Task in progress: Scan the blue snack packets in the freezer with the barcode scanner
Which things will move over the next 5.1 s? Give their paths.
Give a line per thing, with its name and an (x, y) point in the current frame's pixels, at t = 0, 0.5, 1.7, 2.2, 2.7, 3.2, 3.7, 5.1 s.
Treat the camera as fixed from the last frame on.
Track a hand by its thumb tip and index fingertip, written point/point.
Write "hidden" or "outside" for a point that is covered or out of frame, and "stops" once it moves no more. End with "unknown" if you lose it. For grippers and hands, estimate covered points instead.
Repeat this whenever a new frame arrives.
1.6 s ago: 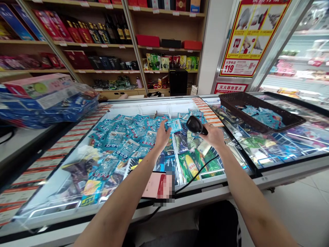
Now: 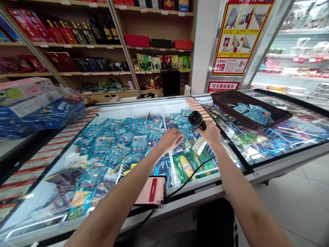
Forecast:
black barcode scanner: (196, 119) (193, 122) (180, 131) (179, 132) (180, 132) (186, 127) (188, 125) (204, 114)
blue snack packet: (179, 135) (177, 137) (165, 126) (164, 126) (164, 126) (164, 126) (149, 123) hidden
left hand: (183, 138)/(183, 138) (181, 144)/(178, 132) (162, 127)/(162, 126) (162, 127)/(162, 126) unknown
right hand: (198, 128)/(202, 125) (197, 129)/(200, 126) (187, 137)/(187, 131) (186, 138)/(186, 131) (186, 138)/(186, 131) (190, 134)/(192, 128) (192, 132)/(195, 127) (203, 121)/(207, 121)

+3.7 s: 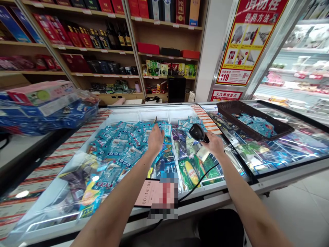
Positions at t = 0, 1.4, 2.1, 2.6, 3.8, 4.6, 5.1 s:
black barcode scanner: (198, 133) (214, 124) (206, 120) hidden (197, 137) (180, 144) (174, 151)
bunch of blue snack packets: (189, 125) (189, 125) (193, 127) (188, 145) (181, 151) (181, 151) hidden
blue snack packet: hidden hidden hidden hidden (170, 143) (162, 137) (160, 140)
left hand: (163, 131)/(158, 123) (183, 126)/(183, 122) (195, 124)/(195, 120) (191, 139)/(192, 132) (171, 144)/(173, 138) (164, 139)/(160, 134) (159, 141)/(156, 134)
right hand: (202, 140)/(204, 135) (213, 131)/(216, 131) (204, 122)/(204, 125) unknown

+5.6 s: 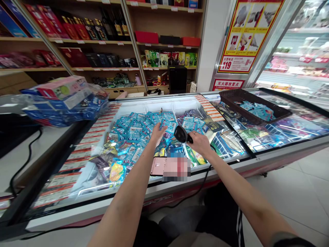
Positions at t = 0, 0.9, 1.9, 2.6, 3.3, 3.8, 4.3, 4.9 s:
black barcode scanner: (182, 134) (181, 131) (192, 129) (194, 129) (192, 130) (192, 130) (185, 133) (182, 133)
blue snack packet: hidden hidden hidden (177, 134) (177, 134) (173, 125) (172, 127) (169, 123)
left hand: (167, 126)/(163, 122) (167, 126)/(162, 122) (172, 133)/(176, 130) (175, 132)/(176, 132) (180, 141)/(177, 134) (173, 129)/(171, 124) (170, 129)/(167, 125) (168, 127)/(165, 123)
right hand: (188, 142)/(189, 136) (187, 138)/(189, 133) (196, 136)/(199, 132) (199, 136)/(201, 131) (196, 137)/(199, 132) (197, 138)/(199, 133) (190, 140)/(191, 135) (188, 141)/(189, 134)

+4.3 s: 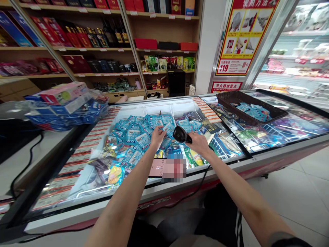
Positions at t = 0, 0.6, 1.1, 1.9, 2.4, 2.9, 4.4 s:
black barcode scanner: (181, 135) (178, 135) (178, 135) (183, 132) (184, 132) (189, 130) (187, 132)
blue snack packet: (169, 129) (166, 125) (167, 126) (155, 124) hidden hidden hidden
left hand: (167, 131)/(164, 128) (165, 129)/(162, 126) (165, 129)/(163, 126) (155, 127)/(151, 122) (173, 142)/(176, 138) (171, 137)/(173, 135) (178, 140)/(171, 135)
right hand: (186, 141)/(188, 137) (184, 142)/(185, 136) (184, 142)/(185, 136) (188, 139)/(189, 134) (190, 139)/(191, 134) (193, 138)/(195, 134) (192, 139)/(194, 135)

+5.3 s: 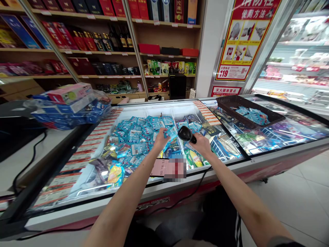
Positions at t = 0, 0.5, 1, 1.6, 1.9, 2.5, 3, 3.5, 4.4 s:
black barcode scanner: (186, 134) (181, 136) (181, 136) (186, 133) (188, 132) (191, 130) (192, 130) (193, 131) (186, 136)
left hand: (170, 137)/(167, 131) (164, 134)/(163, 130) (165, 134)/(163, 130) (162, 134)/(160, 126) (170, 138)/(175, 132) (177, 135)/(179, 131) (179, 135)/(179, 134) (181, 138)/(182, 130) unknown
right hand: (190, 142)/(192, 137) (187, 143)/(188, 138) (187, 144)/(187, 138) (190, 141)/(192, 136) (192, 140)/(194, 135) (195, 137)/(197, 135) (196, 137)/(198, 135) (197, 138)/(199, 135) (191, 142)/(193, 137)

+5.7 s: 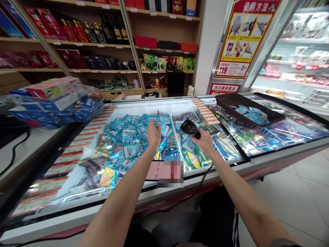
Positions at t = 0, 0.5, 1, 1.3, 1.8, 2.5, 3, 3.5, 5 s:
black barcode scanner: (190, 128) (192, 127) (195, 127) (194, 129) (184, 134) (181, 133) (183, 131) (190, 129) (187, 132)
blue snack packet: hidden (180, 125) (180, 125) (174, 122) (164, 123) (165, 126) (164, 126) hidden hidden
left hand: (160, 125)/(156, 121) (172, 125)/(171, 124) (182, 127)/(174, 125) (175, 126)/(170, 120) (162, 126)/(160, 118) (161, 127)/(161, 119) (161, 127)/(159, 120) (169, 131)/(169, 125) (169, 128)/(166, 127)
right hand: (193, 136)/(196, 134) (194, 135)/(198, 134) (198, 135)/(201, 134) (197, 136)/(200, 134) (190, 142)/(191, 136) (187, 141)/(188, 136) (189, 139)/(191, 135) (194, 136)/(197, 134) (193, 141)/(195, 137)

